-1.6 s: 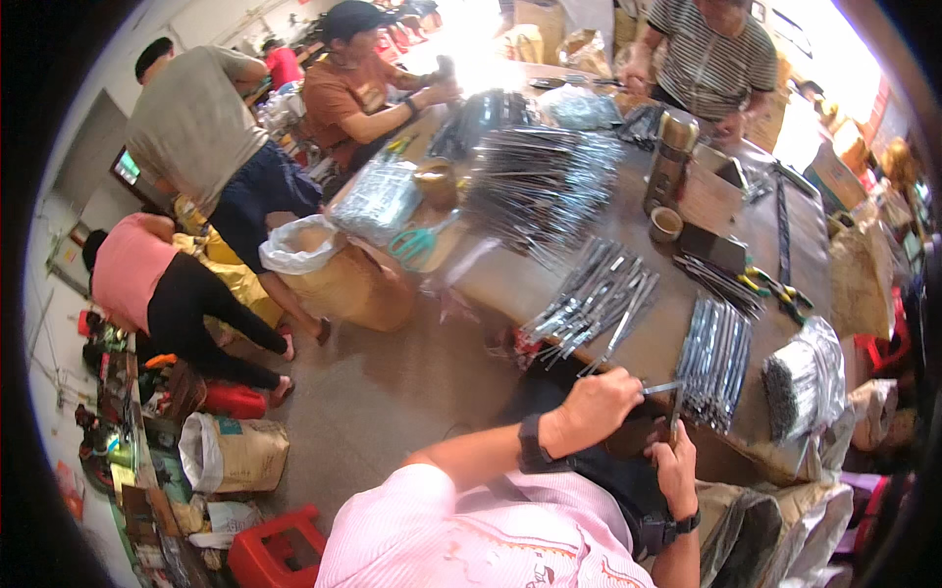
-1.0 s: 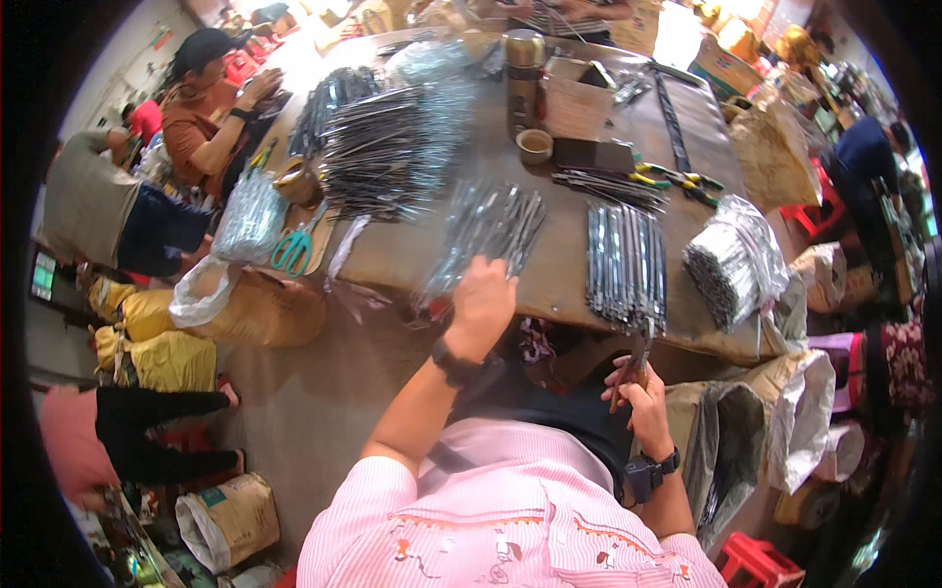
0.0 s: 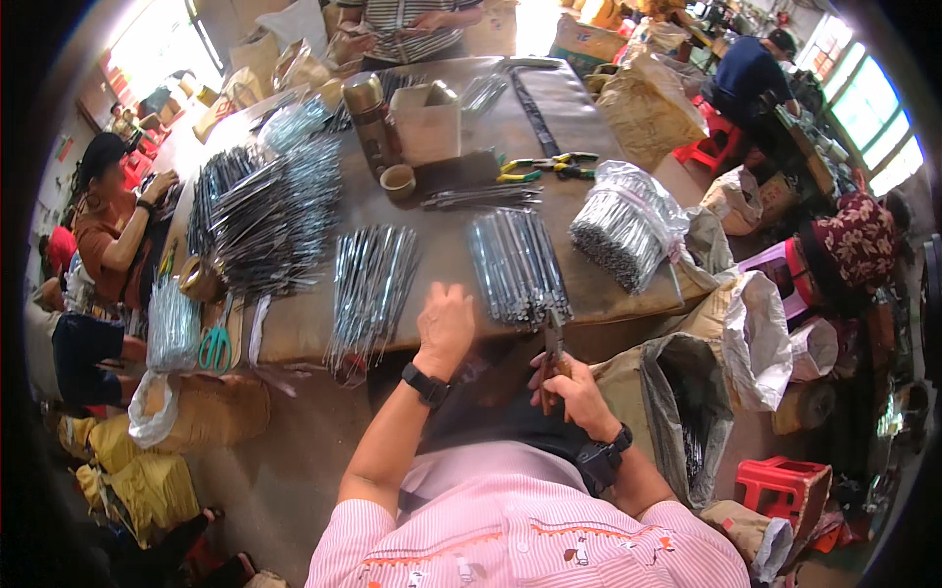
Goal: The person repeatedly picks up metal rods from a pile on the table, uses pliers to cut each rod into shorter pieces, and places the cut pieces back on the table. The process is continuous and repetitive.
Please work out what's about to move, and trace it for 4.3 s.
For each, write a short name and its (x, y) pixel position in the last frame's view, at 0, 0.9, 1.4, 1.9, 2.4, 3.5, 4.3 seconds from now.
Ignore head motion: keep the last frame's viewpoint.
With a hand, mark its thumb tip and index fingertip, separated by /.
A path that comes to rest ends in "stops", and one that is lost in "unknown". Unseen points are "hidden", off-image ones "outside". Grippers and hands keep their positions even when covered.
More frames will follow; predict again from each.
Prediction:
brown-handled pliers: (552, 350) (576, 338) (662, 318) (664, 272) (664, 301) (594, 330) (565, 330)
flat metal rod: hidden (457, 253) (449, 283) (467, 288) (444, 293) (483, 303) (499, 311)
thin metal rod: hidden hidden hidden hidden (659, 270) (550, 342) (513, 370)
left hand: (469, 300)/(459, 294) (448, 301)/(442, 286) (437, 331)/(444, 317) (450, 340)/(457, 326) (434, 360)/(436, 338) (501, 371)/(498, 358) (500, 393)/(504, 374)
right hand: (551, 384)/(537, 366) (563, 368)/(557, 358) (656, 313)/(654, 305) (638, 279)/(649, 278) (667, 269)/(659, 267) (560, 333)/(564, 326) (538, 337)/(535, 325)

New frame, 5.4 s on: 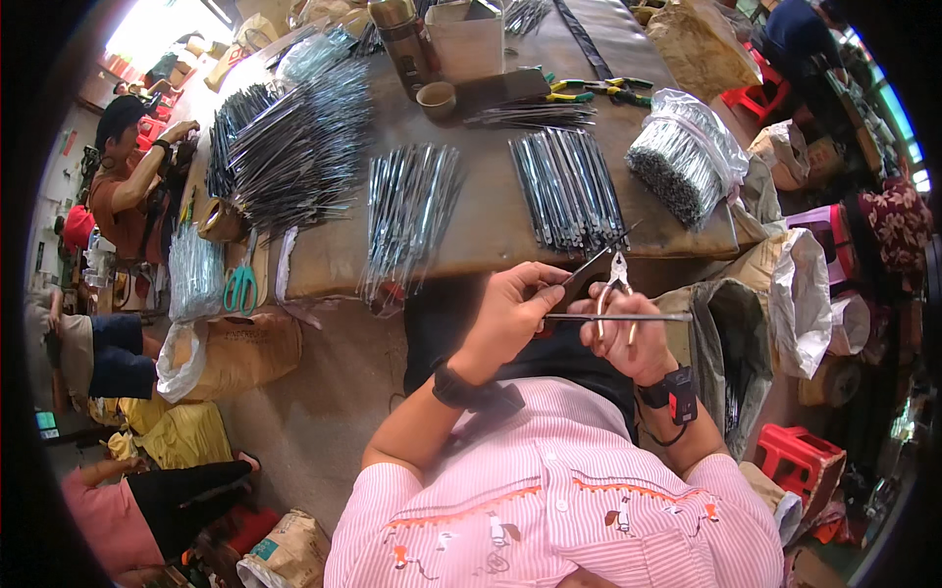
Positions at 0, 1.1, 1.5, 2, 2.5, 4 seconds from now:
brown-handled pliers: (617, 288) (590, 296) (588, 295) (582, 282) (598, 280) (738, 219)
flat metal rod: (618, 316) (618, 313) (618, 295) (429, 209) (446, 191) hidden
thin metal rod: (592, 260) (585, 254) (582, 255) (468, 218) (454, 191) hidden
left hand: (562, 294)/(568, 280) (551, 287)/(557, 276) (548, 288)/(547, 270) (457, 241)/(453, 229) (494, 220)/(480, 213) (510, 254)/(509, 235)
right hand: (622, 301)/(594, 290) (597, 319)/(590, 298) (598, 317)/(591, 300) (582, 314)/(575, 293) (597, 319)/(583, 302) (715, 218)/(720, 218)

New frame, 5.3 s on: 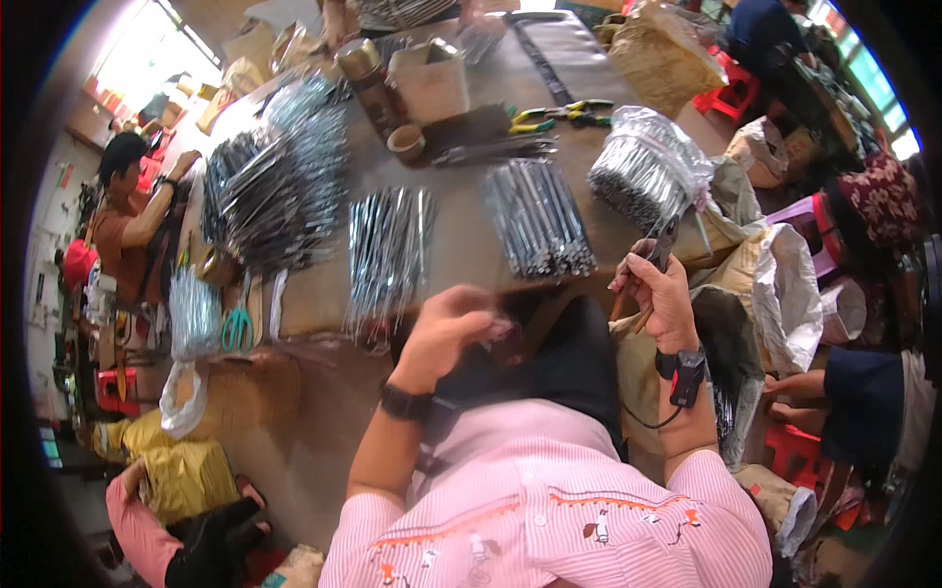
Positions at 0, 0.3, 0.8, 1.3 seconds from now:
brown-handled pliers: (656, 257) (619, 275) (580, 291) (587, 283)
flat metal rod: (459, 268) (511, 260) (465, 252) (510, 272)
thin metal rod: (643, 247) (575, 287) (566, 278) (534, 325)
left hand: (487, 313)/(492, 299) (524, 324)/(519, 311) (518, 327)/(514, 317) (523, 350)/(528, 334)
right hand: (635, 255)/(635, 253) (583, 280)/(585, 276) (537, 303)/(540, 290) (556, 290)/(553, 280)

